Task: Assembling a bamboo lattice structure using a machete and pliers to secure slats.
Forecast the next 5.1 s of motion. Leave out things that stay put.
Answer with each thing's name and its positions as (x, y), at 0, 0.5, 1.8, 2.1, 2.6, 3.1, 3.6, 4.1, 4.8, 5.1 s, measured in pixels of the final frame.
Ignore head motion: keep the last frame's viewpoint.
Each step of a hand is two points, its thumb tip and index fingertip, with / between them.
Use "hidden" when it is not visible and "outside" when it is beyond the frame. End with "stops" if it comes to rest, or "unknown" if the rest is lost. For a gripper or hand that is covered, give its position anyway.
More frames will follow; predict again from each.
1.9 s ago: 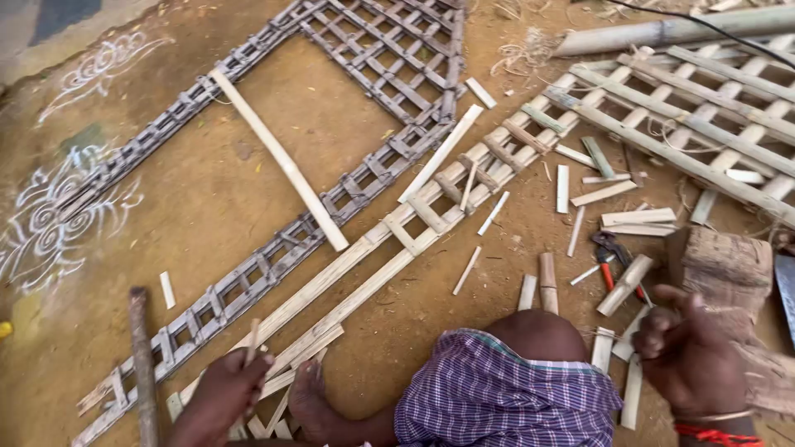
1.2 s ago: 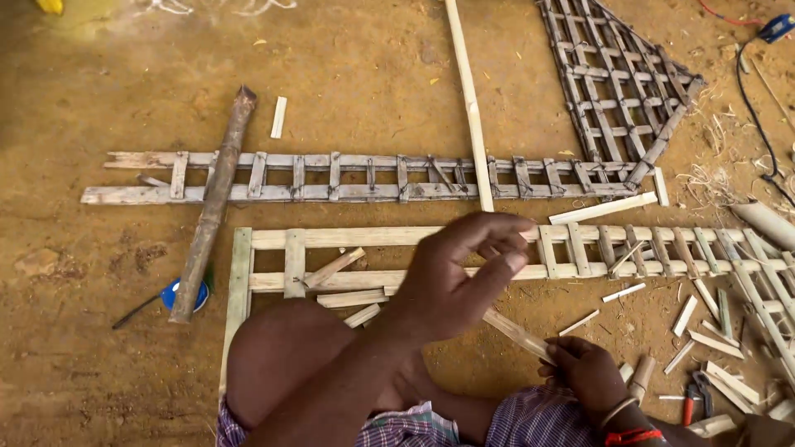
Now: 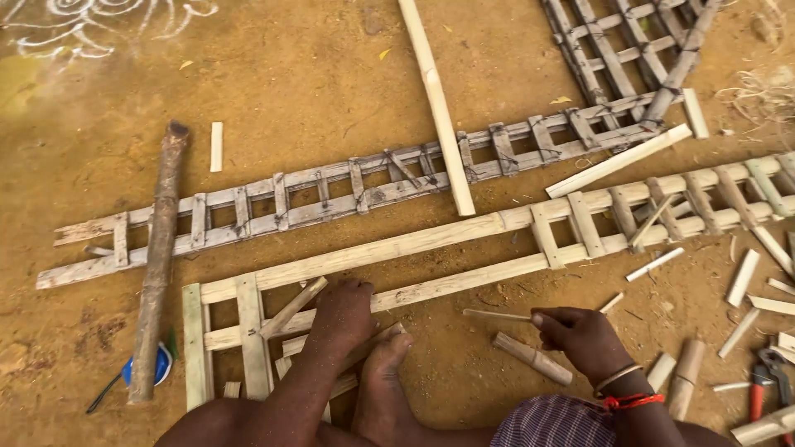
pale flat bamboo slat: (499, 315) (524, 305) (507, 308) (511, 305) (495, 270) (491, 271) (492, 262) (485, 254) (487, 257) (490, 261)
new pale bamboo lattice frame: (584, 225) (584, 225) (585, 217) (582, 219) (578, 221) (562, 227) stops
left hand: (373, 326)/(372, 296) (386, 302)/(381, 291) (390, 306)/(383, 292) (393, 309)/(382, 287) (399, 313)/(384, 297) (414, 256)/(406, 227) (416, 255)/(400, 228) (416, 257)/(403, 235) (461, 250)/(443, 220) (465, 241)/(449, 222)
right hand: (539, 319)/(537, 318) (558, 325)/(552, 317) (523, 324)/(517, 323) (526, 323)/(522, 323) (503, 287)/(498, 287) (492, 300)/(493, 314) (496, 286)/(491, 301) (486, 279)/(480, 286) (481, 290)/(492, 301) (487, 290)/(497, 299)

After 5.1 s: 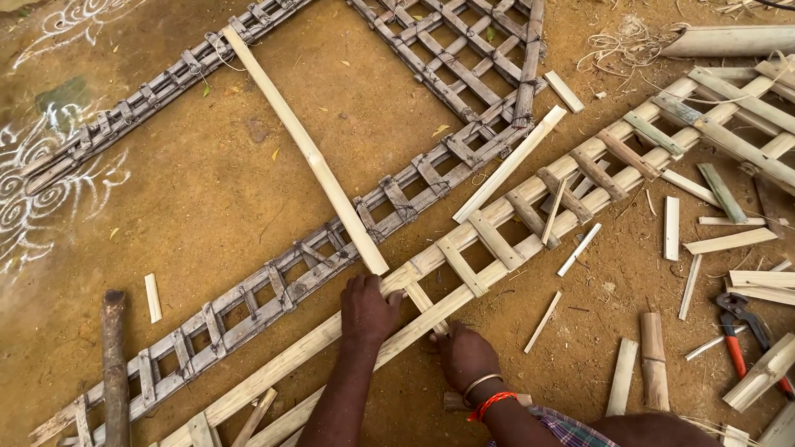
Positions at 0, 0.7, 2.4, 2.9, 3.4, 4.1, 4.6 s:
machete: hidden hidden outside hidden hidden (521, 350) (420, 312)
left hand: (397, 296)/(378, 282) (402, 293)/(374, 283) (391, 337)/(380, 308) (407, 282)/(407, 275) (412, 278)/(410, 266) (411, 275)/(414, 271) (373, 267)/(384, 267)

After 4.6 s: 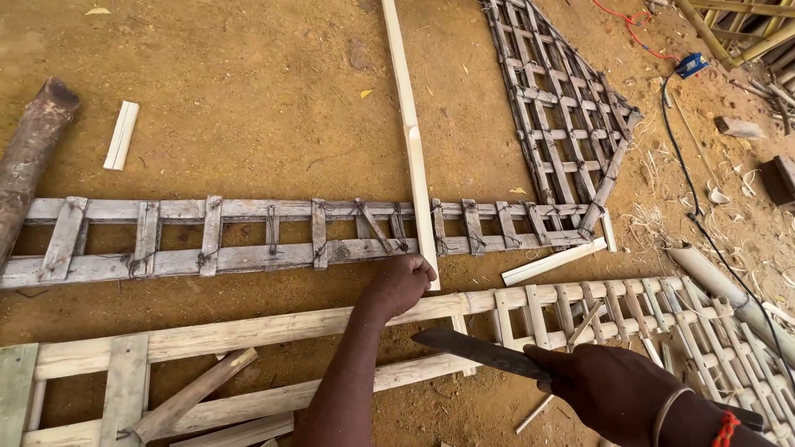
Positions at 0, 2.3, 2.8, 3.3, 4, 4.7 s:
machete: (497, 356) hidden hidden outside (475, 393) (458, 388)
left hand: (425, 275)/(432, 281) (457, 318)/(451, 286) (454, 320)/(448, 288) (452, 323)/(449, 291) (346, 326)/(338, 295) (349, 328)/(337, 293)

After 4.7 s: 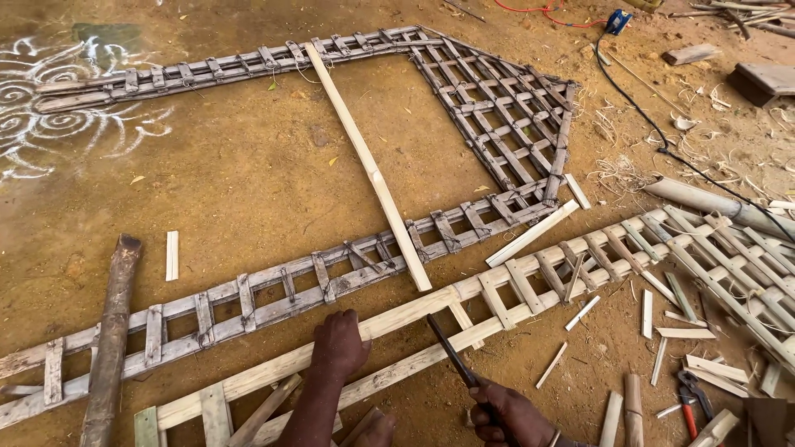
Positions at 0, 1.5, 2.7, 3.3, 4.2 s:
tan split bamboo slat: (267, 409) (267, 409) (267, 409) (290, 388) (451, 321)
machete: (458, 361) outside (428, 436) stops
left hand: (368, 343)/(351, 319) (367, 335)/(361, 315) (431, 300)/(431, 288) (268, 409)/(264, 404) (447, 289)/(444, 279)
right hand: (476, 388)/(470, 380) outside (493, 427)/(504, 408) (469, 417)/(470, 404) (482, 341)/(480, 350)

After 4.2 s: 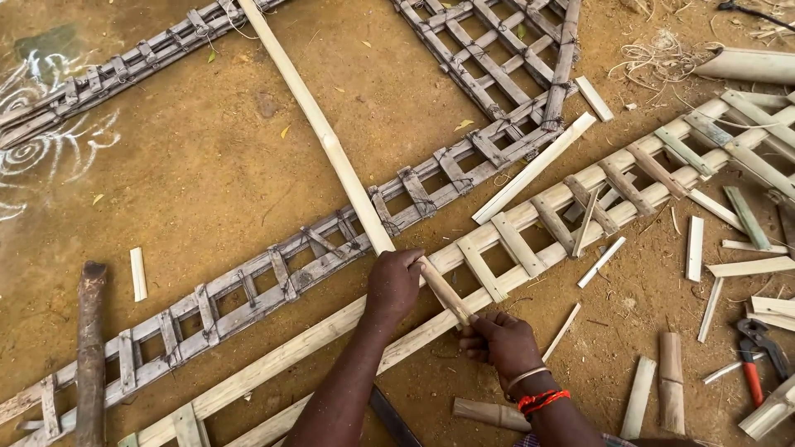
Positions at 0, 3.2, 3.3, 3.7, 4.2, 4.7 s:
machete: (394, 420) outside (655, 432) (546, 337) (540, 365) (527, 345)
right hand: (475, 316)/(474, 326) outside outside (596, 371)/(571, 329) (652, 143)/(587, 181) (633, 145)/(574, 192)

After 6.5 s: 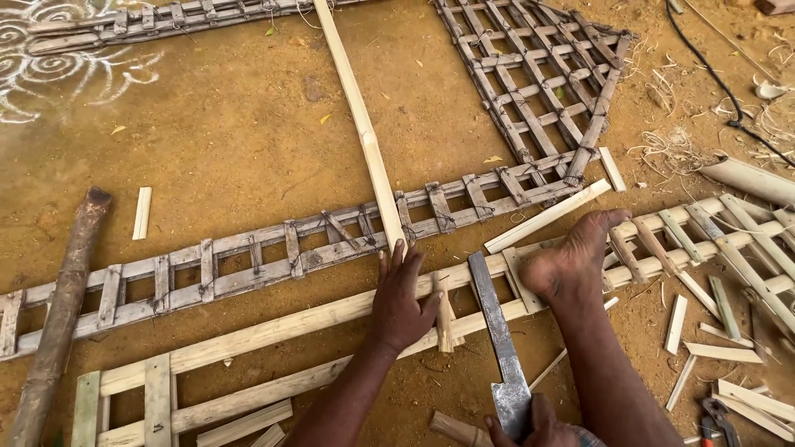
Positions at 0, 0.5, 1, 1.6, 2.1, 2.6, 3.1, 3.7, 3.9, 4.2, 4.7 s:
tan split bamboo slat: (442, 313) (445, 307) (444, 310) (444, 298) (443, 301) (443, 300) (442, 300) (443, 298) (445, 301) (441, 296) (446, 301)
machete: (501, 341) (500, 351) (497, 348) (492, 336) (492, 328) (493, 320) (504, 297) (507, 270) (511, 289) (488, 308) (512, 298)
left hand: (439, 292)/(426, 258) (462, 353)/(448, 314) (465, 360)/(452, 313) (453, 339)/(448, 313) (454, 341)/(451, 317) (457, 339)/(453, 317) (455, 343)/(450, 317) (455, 345)/(451, 318) (458, 344)/(454, 318) stops
right hand: (626, 211)/(587, 241) (649, 220)/(580, 255) (645, 224)/(585, 252) (588, 298)/(561, 305) (498, 407)/(526, 390) (506, 400)/(531, 383) (513, 387)/(544, 373) (512, 373)/(539, 344) (519, 368)/(542, 333) (514, 383)/(539, 365) (514, 378)/(547, 376)

